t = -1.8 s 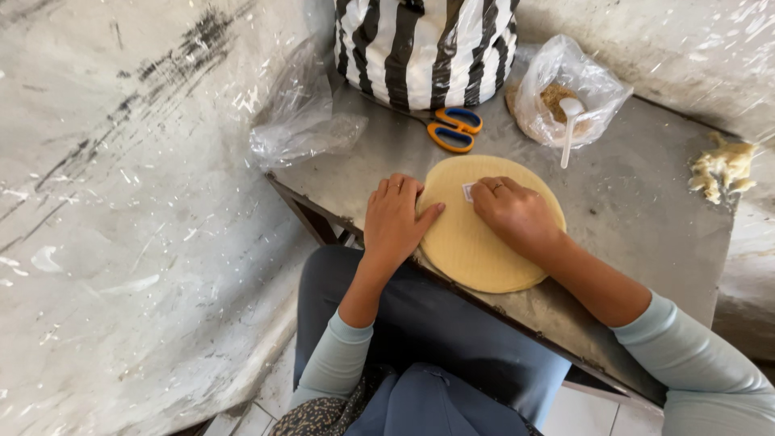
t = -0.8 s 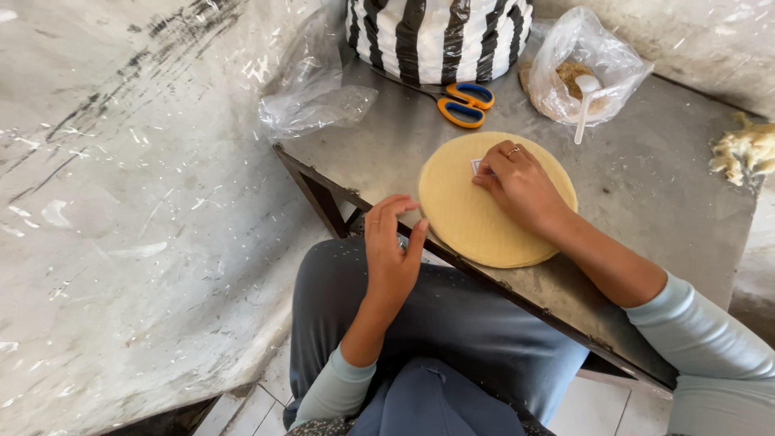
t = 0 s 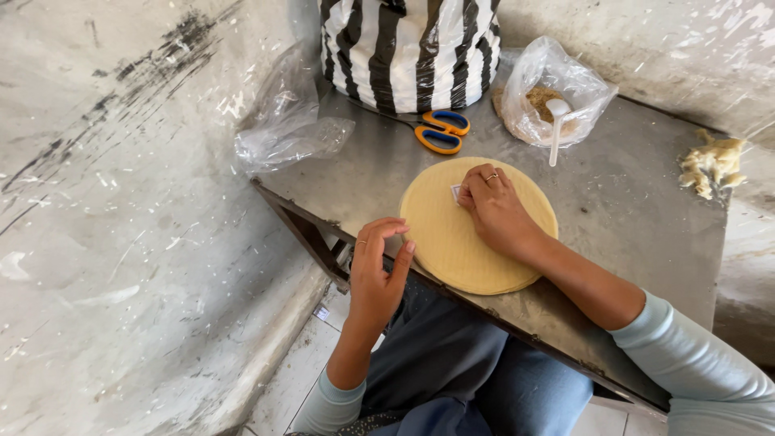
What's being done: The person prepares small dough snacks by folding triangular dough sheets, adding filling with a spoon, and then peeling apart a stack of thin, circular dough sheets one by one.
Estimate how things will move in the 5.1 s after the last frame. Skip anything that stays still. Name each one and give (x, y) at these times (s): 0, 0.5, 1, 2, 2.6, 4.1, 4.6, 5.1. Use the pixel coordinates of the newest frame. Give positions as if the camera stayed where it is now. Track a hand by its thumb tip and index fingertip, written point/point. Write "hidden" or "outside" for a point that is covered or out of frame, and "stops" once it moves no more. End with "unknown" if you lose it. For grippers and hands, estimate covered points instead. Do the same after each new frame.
stack of round dough sheets: (478, 225) (478, 225) (478, 225) (469, 220) (469, 223) (465, 221) (429, 249) (348, 235)
small white paper label: (459, 193) (474, 191) (281, 215) hidden hidden hidden hidden hidden
left hand: (413, 242)/(404, 227) (457, 192)/(450, 165) (288, 242)/(266, 230) (413, 228)/(382, 187) (423, 198)/(406, 179) (469, 244)/(435, 208) (354, 224)/(388, 208) (272, 233)/(297, 211)
right hand: (467, 198)/(467, 193) (462, 199)/(477, 187) (435, 286)/(422, 245) (469, 220)/(462, 205) (469, 214)/(469, 206) (460, 240)/(438, 218) (517, 186)/(485, 189) (525, 162)/(499, 165)

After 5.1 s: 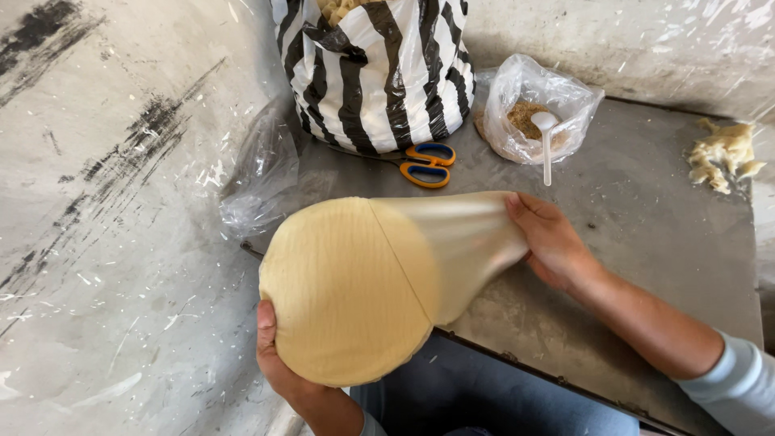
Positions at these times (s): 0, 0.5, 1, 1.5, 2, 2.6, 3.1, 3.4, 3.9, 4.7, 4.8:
stack of round dough sheets: (348, 292) (330, 299) (319, 274) (331, 277) (332, 278) (418, 271) (426, 274) (430, 277) (440, 274) (407, 309) (394, 305)
thin round dough sheet: (454, 252) (500, 213) (577, 296) (540, 292) (526, 259) (510, 263) stops
thin round dough sheet: hidden hidden hidden hidden hidden hidden hidden hidden (426, 294) (466, 258) (478, 237)
left hand: (265, 311)/(290, 281) (244, 344)/(260, 301) (257, 336)/(258, 298) (270, 331)/(275, 264) (276, 334)/(280, 268) (367, 370)/(375, 284) (397, 375)/(395, 295) (408, 376)/(414, 303) (421, 343)/(433, 313) (330, 299)/(362, 267) (315, 296)/(346, 260)
right hand: (511, 196)/(487, 201) (592, 153)/(571, 156) (648, 253)/(614, 231) (547, 240)/(535, 236) (539, 198)/(549, 204) (439, 365)/(431, 341) (443, 367)/(444, 347) (447, 360)/(439, 347) (485, 276)/(481, 277) (562, 196)/(564, 196) (589, 178)/(593, 184)

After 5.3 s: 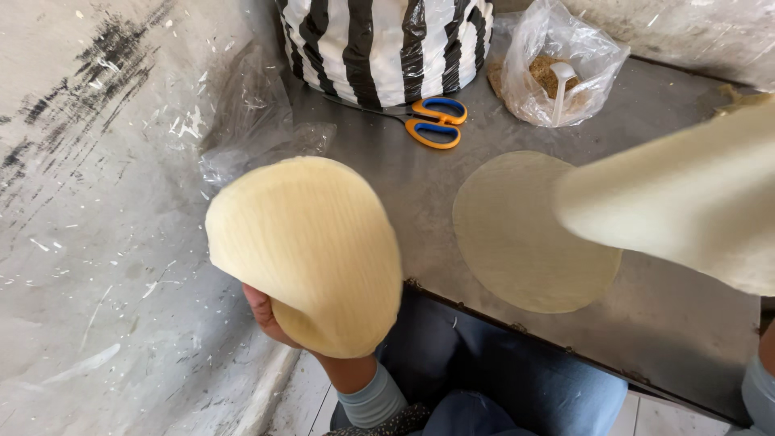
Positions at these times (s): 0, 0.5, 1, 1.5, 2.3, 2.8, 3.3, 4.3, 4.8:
stack of round dough sheets: (312, 252) (347, 245) (344, 245) (331, 252) (369, 258) (406, 279) (352, 271) (342, 270) (340, 271)
thin round dough sheet: (684, 200) (564, 260) (541, 228) (526, 233) (526, 233) (526, 233) (526, 233) hidden hidden
thin round dough sheet: hidden hidden hidden hidden hidden (460, 257) (630, 170) (540, 233) (539, 230)
left hand: (256, 270)/(275, 210) (284, 262)/(299, 201) (284, 274)/(291, 210) (292, 324)/(286, 251) (355, 348)/(381, 283) (313, 289)/(342, 254) (280, 260)/(314, 211) (268, 267)/(298, 214) (260, 278)/(293, 221)
right hand: (659, 173)/(656, 159) (603, 193)/(586, 172) (561, 167)/(564, 160) (541, 171)/(534, 146) (436, 326)/(421, 315) (538, 194)/(536, 196) (676, 130)/(658, 137) (553, 159)/(558, 164) (537, 155)/(549, 147)

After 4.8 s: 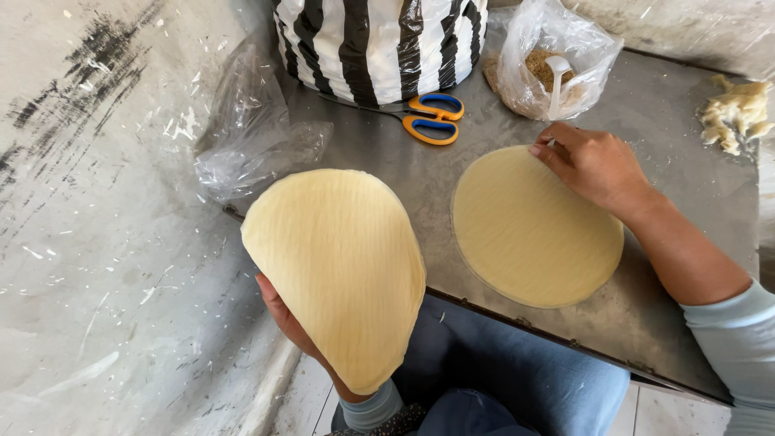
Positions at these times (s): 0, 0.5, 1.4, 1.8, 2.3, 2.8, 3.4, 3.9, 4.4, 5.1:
stack of round dough sheets: (339, 272) (381, 269) (404, 278) (401, 268) (402, 267) (443, 267) (372, 253) (360, 221) (339, 201) (446, 229)
thin round dough sheet: hidden hidden hidden (439, 307) (432, 298) (553, 231) (677, 123) (694, 259) (541, 217) (637, 221)
left hand: (257, 282)/(290, 223) (372, 335)/(419, 290) (457, 387)/(484, 316) (423, 351)/(441, 326) (447, 362)/(432, 340) (359, 287)/(396, 247) (288, 269)/(316, 230) (269, 259)/(300, 208) (261, 245)/(283, 191) (360, 241)/(396, 202)
right hand: (535, 151)/(547, 143) (461, 298)/(458, 266) (459, 339)/(448, 323) (481, 281)/(459, 287) (473, 294)/(457, 283) (618, 139)/(615, 132) (702, 106)/(691, 101) (689, 172)/(674, 157) (539, 153)/(544, 146) (556, 172)/(563, 142)

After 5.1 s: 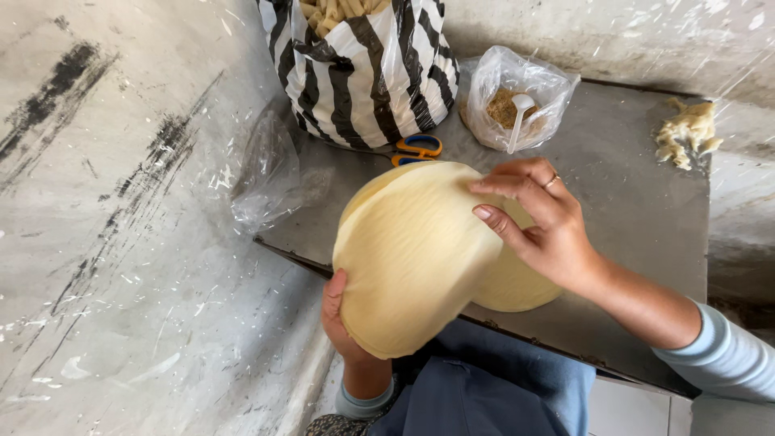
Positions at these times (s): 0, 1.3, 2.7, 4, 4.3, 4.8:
stack of round dough sheets: (409, 260) (385, 255) (313, 261) (394, 251) (399, 254) (403, 253)
thin round dough sheet: (424, 248) (498, 189) (510, 274) (495, 262) stops
left hand: (338, 273)/(369, 240) (311, 283)/(336, 254) (259, 300)/(275, 273) (394, 325)/(393, 285) (379, 299)/(412, 272) (383, 306)/(418, 269)
right hand: (482, 214)/(481, 191) (554, 152)/(527, 161) (538, 227)/(510, 219) (418, 347)/(424, 296) (422, 338)/(425, 316) (423, 319)/(422, 303)

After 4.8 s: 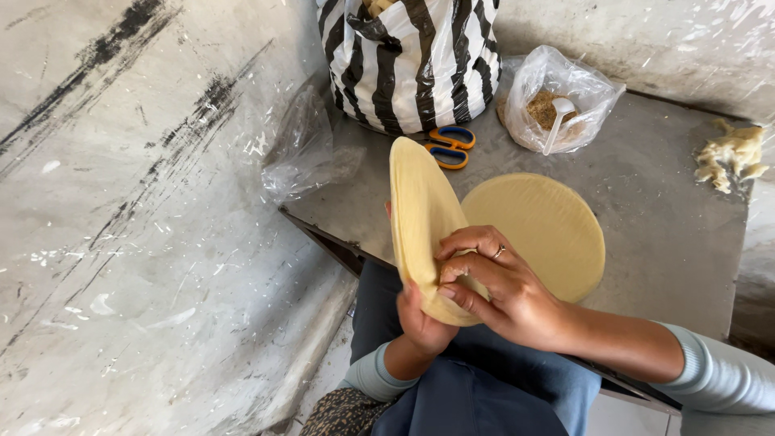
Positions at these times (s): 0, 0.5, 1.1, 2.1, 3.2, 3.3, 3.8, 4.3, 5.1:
stack of round dough sheets: (426, 230) (437, 232) (435, 255) (419, 247) (385, 247) (380, 243) (359, 244) (353, 243) (387, 234)
thin round dough sheet: hidden hidden (461, 231) (479, 230) (536, 208) (552, 196) (524, 219) (523, 228) (507, 233)
left hand: (400, 280)/(439, 248) (432, 296)/(443, 263) (425, 277)/(420, 224) (389, 256)/(413, 227) (314, 241)/(332, 223) (311, 243)/(329, 224) (289, 256)/(306, 231) (288, 261)/(304, 233) (350, 280)/(366, 212)
right hand: (445, 292)/(447, 276) (451, 284)/(457, 274) (493, 206)/(470, 209) (514, 194)/(496, 198) (620, 152)/(591, 165) (646, 141)/(617, 157) (538, 269)/(505, 242) (544, 296)/(515, 261) (401, 293)/(399, 273)

